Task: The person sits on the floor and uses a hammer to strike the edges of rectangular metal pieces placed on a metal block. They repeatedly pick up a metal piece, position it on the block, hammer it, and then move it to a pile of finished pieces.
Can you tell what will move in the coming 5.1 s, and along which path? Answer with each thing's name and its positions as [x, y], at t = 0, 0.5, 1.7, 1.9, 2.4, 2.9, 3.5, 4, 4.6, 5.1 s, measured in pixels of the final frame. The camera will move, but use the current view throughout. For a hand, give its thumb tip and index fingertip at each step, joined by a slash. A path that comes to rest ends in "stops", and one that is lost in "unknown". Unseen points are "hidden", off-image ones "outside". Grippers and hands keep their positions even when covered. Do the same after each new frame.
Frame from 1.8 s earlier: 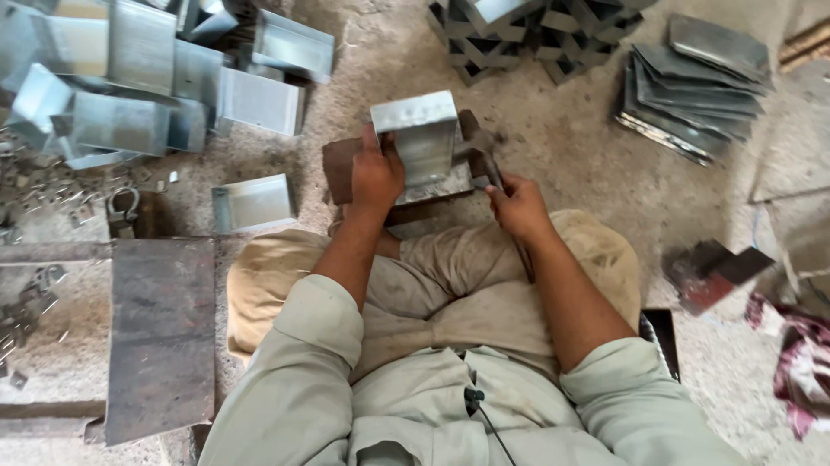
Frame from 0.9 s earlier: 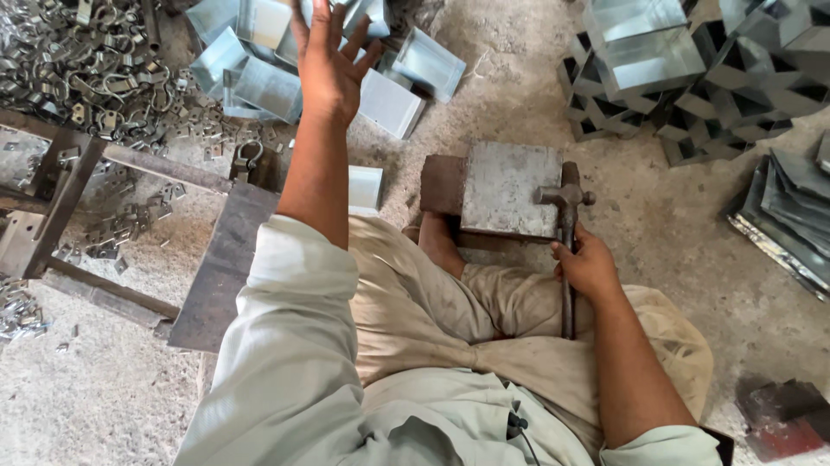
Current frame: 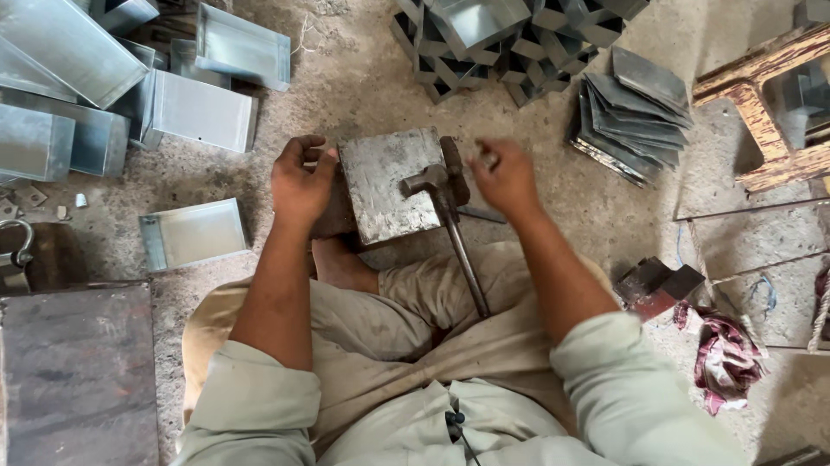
ball-peen hammer: [449, 220] [449, 220] [539, 158] [722, 175] [561, 155] [458, 202] [458, 196] [460, 197] [506, 204] [482, 192]
rectangular sheet-metal tray: [480, 19] [464, 14] [389, 206] [392, 201] [388, 201] [385, 201] [391, 211] [411, 190] [396, 172] [390, 165]
left hand: [332, 152]/[320, 142] [335, 149]/[326, 138] [379, 182]/[390, 172] [376, 186]/[387, 173] [372, 188]/[381, 174] [366, 191]/[376, 171] [393, 246]/[359, 157] [407, 236]/[328, 137] [410, 216]/[349, 125] [403, 212]/[340, 128]
right hand: [469, 158]/[477, 140] [442, 81]/[443, 56] [538, 208]/[567, 171] [670, 220]/[714, 186] [551, 215]/[581, 179] [479, 236]/[476, 208] [476, 230]/[474, 212] [476, 228]/[481, 203] [517, 244]/[522, 218] [496, 243]/[498, 213]

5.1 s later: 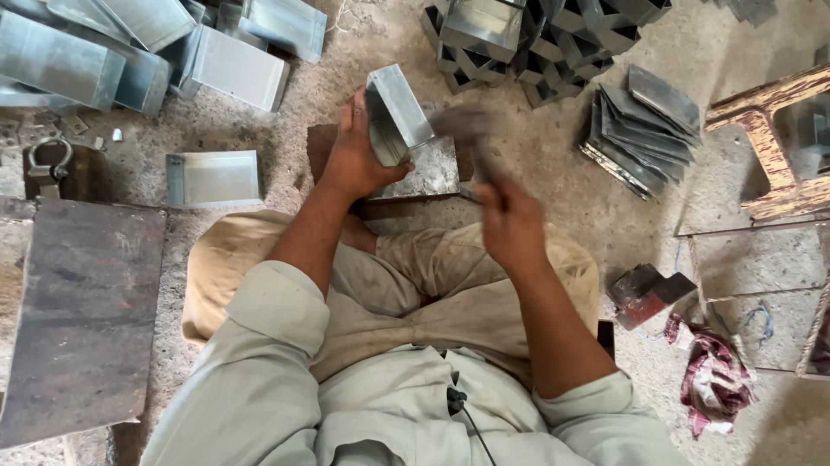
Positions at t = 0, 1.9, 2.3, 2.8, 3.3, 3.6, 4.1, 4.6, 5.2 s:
ball-peen hammer: [480, 153] [532, 157] [551, 151] [475, 175] [479, 174] [506, 156] [703, 250] [623, 162] [731, 220]
rectangular sheet-metal tray: [397, 114] [376, 150] [378, 151] [382, 165] [391, 165] [399, 162] [403, 124] [401, 123] [367, 175]
left hand: [409, 172]/[360, 86] [394, 150]/[403, 143] [394, 148]/[402, 142] [392, 152]/[384, 132] [397, 213]/[387, 127] [402, 209]/[390, 118] [416, 181]/[367, 88] [416, 181]/[366, 88] [381, 160]/[359, 139]
right hand: [482, 190]/[489, 167] [536, 199]/[543, 176] [518, 189]/[541, 162] [477, 210]/[478, 192] [478, 205]/[481, 189] [500, 196]/[515, 170] [796, 254]/[773, 244] [562, 212]/[577, 190] [667, 211]/[687, 208]

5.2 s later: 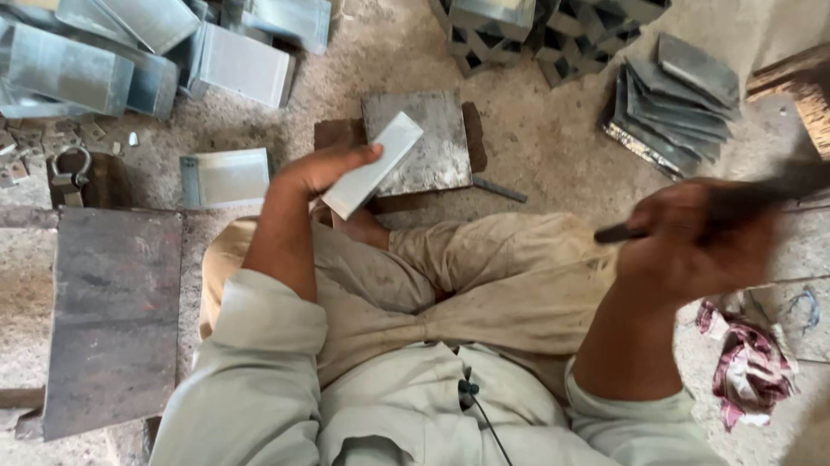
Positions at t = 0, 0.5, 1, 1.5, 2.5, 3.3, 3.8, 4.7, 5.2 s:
ball-peen hammer: [746, 201] [483, 130] [464, 164] [455, 165] [460, 170] [460, 170] [476, 179] [538, 123] [581, 106]
rectangular sheet-metal tray: [372, 164] [364, 162] [364, 176] outside outside stops
rectangular sheet-metal tray: hidden hidden hidden outside outside outside [348, 86] [383, 137] [414, 123]
left hand: [384, 149]/[363, 128] [371, 144]/[371, 164] [367, 196]/[351, 120] outside [363, 97]/[355, 87] [352, 76]/[348, 78] [334, 108]/[324, 89] [378, 130]/[385, 120] [385, 130]/[377, 110]
right hand: [677, 193]/[699, 190] [479, 176]/[493, 146] [464, 195]/[475, 162] [451, 195]/[468, 162] [456, 43]/[466, 24] outside [472, 180]/[494, 158] [522, 160]/[537, 133] [561, 150]/[598, 109]

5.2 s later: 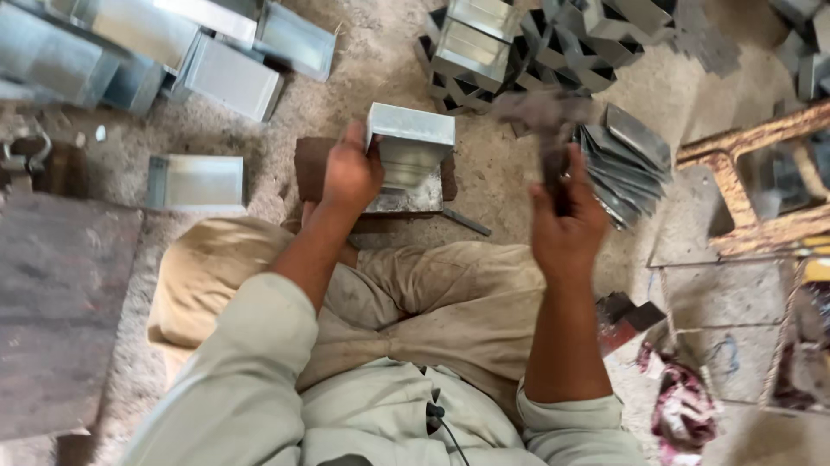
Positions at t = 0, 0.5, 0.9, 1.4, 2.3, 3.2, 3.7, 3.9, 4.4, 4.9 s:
ball-peen hammer: [552, 149] [466, 108] [497, 112] [550, 176] [463, 178] [509, 184] [564, 188] [469, 168] [461, 173] [482, 182]
rectangular sheet-metal tray: [409, 146] [417, 149] [417, 147] [403, 158] [409, 157] [423, 151] [372, 172] [371, 173] [382, 186] [388, 158]
left hand: [372, 152]/[367, 132] [390, 160]/[385, 140] [384, 160]/[379, 138] [385, 148]/[392, 140] [371, 150]/[381, 138] [399, 204]/[368, 111] [374, 160]/[339, 138] [373, 161]/[340, 143] [379, 194]/[348, 123] [374, 208]/[372, 119]
right hand: [536, 184]/[568, 152] [477, 146]/[488, 108] [473, 158]/[502, 118] [529, 187]/[556, 168] [465, 199]/[477, 174] [500, 193]/[506, 178] [556, 205]/[553, 197] [468, 188]/[484, 163] [460, 199]/[473, 177] [472, 199]/[487, 177]

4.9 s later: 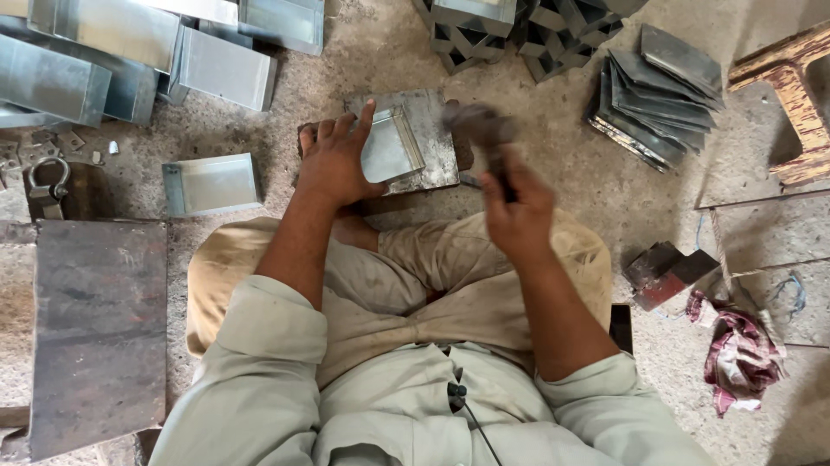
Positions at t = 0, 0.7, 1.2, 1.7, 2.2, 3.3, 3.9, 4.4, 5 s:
ball-peen hammer: [493, 153] [465, 161] [469, 161] [545, 142] [539, 138] [410, 118] [428, 144] [788, 196] [563, 107]
rectangular sheet-metal tray: [379, 148] [372, 161] [352, 152] [370, 158] [412, 145] [417, 135] [423, 135] [398, 147] [387, 140]
left hand: [383, 195]/[368, 100] [376, 191]/[374, 123] [339, 146]/[352, 127] [366, 155]/[374, 135] [369, 150]/[368, 125] [391, 141]/[382, 126] [387, 140]/[379, 125] [371, 139]/[368, 117] [365, 139]/[364, 124]
right hand: [482, 175]/[496, 148] [472, 184]/[474, 168] [473, 185]/[483, 160] [524, 171]/[532, 152] [530, 167]/[557, 132] [422, 144]/[430, 105] [437, 174]/[452, 136] [713, 202]/[701, 175] [557, 150]/[579, 106]

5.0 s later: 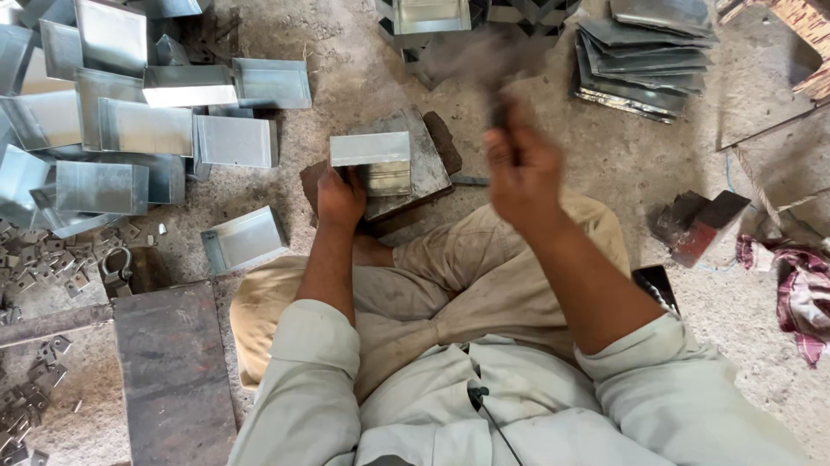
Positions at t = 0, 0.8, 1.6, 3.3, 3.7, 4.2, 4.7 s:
ball-peen hammer: [493, 93] [469, 116] [452, 143] [428, 166] [422, 175] stops
left hand: [351, 166]/[348, 153] [353, 162]/[362, 147] [356, 155]/[346, 139] [93, 73]/outside [314, 153]/[284, 131] [342, 147]/[309, 126] [324, 125]/[297, 108]
right hand: [495, 131]/[507, 89] [467, 145]/[480, 116] [452, 159]/[452, 144] [433, 189]/[436, 156] [435, 166]/[443, 146] [440, 112]/[446, 96] [427, 68]/[427, 51]

